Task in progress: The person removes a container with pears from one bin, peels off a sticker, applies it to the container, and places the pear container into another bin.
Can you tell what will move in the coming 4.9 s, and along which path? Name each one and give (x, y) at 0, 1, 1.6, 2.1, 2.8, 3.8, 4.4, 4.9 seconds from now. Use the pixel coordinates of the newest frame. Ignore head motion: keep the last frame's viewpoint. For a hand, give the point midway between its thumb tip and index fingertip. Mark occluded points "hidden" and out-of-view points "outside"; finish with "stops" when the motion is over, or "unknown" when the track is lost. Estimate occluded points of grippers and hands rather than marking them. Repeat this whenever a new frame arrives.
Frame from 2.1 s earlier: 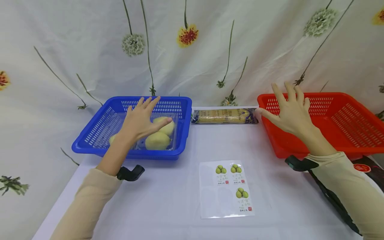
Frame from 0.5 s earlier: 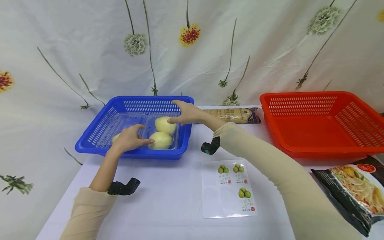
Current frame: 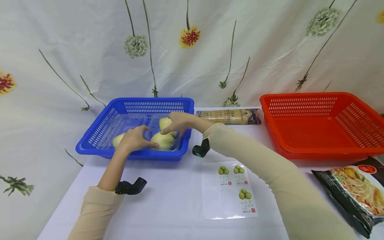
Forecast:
clear container with two pears: (164, 133) (161, 130) (159, 119) (163, 114) (183, 113) (216, 117) (224, 128) (224, 134)
left hand: (146, 137) (144, 129) (133, 121) (136, 113) (157, 114) (192, 119) (203, 130) (205, 135)
right hand: (158, 124) (164, 122) (162, 111) (169, 107) (191, 106) (224, 112) (230, 123) (228, 129)

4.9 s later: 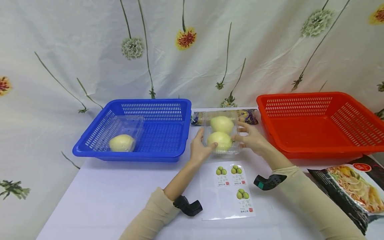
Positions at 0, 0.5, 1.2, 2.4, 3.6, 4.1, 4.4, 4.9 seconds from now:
left hand: (202, 136) (201, 139) (198, 152) (196, 149) (196, 134) (203, 139) (210, 155) (213, 168)
right hand: (226, 130) (226, 130) (227, 116) (229, 118) (240, 141) (241, 145) (240, 153) (242, 148)

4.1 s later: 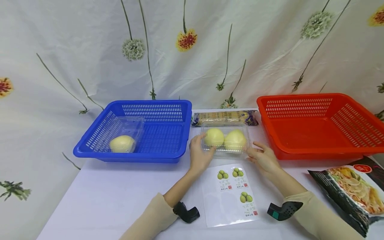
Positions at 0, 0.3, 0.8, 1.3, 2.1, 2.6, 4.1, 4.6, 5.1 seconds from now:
pear label sticker: (239, 178) (239, 178) (239, 178) (239, 178) (239, 178) (236, 175) (233, 169) (235, 141) (229, 130)
left hand: (203, 140) (210, 155) (213, 169) (214, 172) (215, 174) (218, 167) (218, 162) (217, 141) (217, 135)
right hand: (241, 146) (241, 154) (242, 149) (241, 154) (233, 166) (226, 167) (229, 161) (233, 137) (227, 126)

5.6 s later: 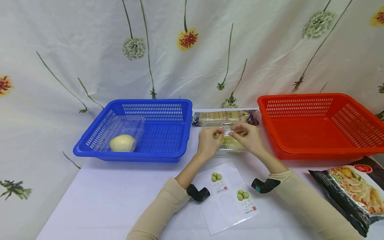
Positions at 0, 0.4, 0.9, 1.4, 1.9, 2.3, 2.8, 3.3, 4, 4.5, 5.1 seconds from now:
left hand: (216, 133) (216, 135) (215, 135) (215, 137) (216, 137) (216, 135) (215, 131) (214, 129) (206, 125) (201, 127) (198, 128)
right hand: (223, 132) (223, 134) (223, 135) (221, 137) (220, 137) (221, 137) (220, 134) (220, 133) (235, 144) (230, 158) (235, 149)

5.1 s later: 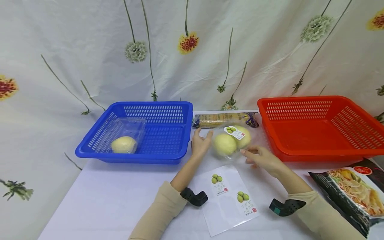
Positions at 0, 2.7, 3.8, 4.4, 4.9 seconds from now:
clear container with two pears: (231, 140) (286, 112) (295, 121) (294, 128) (295, 129)
pear label sticker: (234, 132) (289, 101) (295, 110) (292, 116) (293, 119)
left hand: (198, 130) (263, 124) (274, 124) (281, 127) (288, 126)
right hand: (235, 150) (299, 114) (305, 120) (302, 122) (302, 126)

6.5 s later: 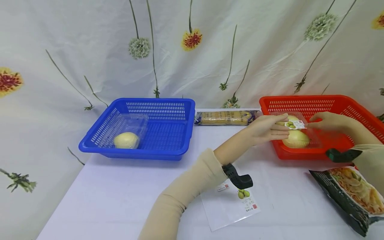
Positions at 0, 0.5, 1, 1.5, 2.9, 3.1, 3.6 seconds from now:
clear container with one pear: (129, 133) (129, 133) (129, 133) (129, 133) (140, 134) (144, 133) (150, 125)
left hand: (280, 117) (229, 102) (173, 101) (129, 110) (124, 128) (129, 127) (132, 118)
right hand: (299, 125) (251, 108) (211, 105) (174, 109) (143, 128) (144, 129) (151, 116)

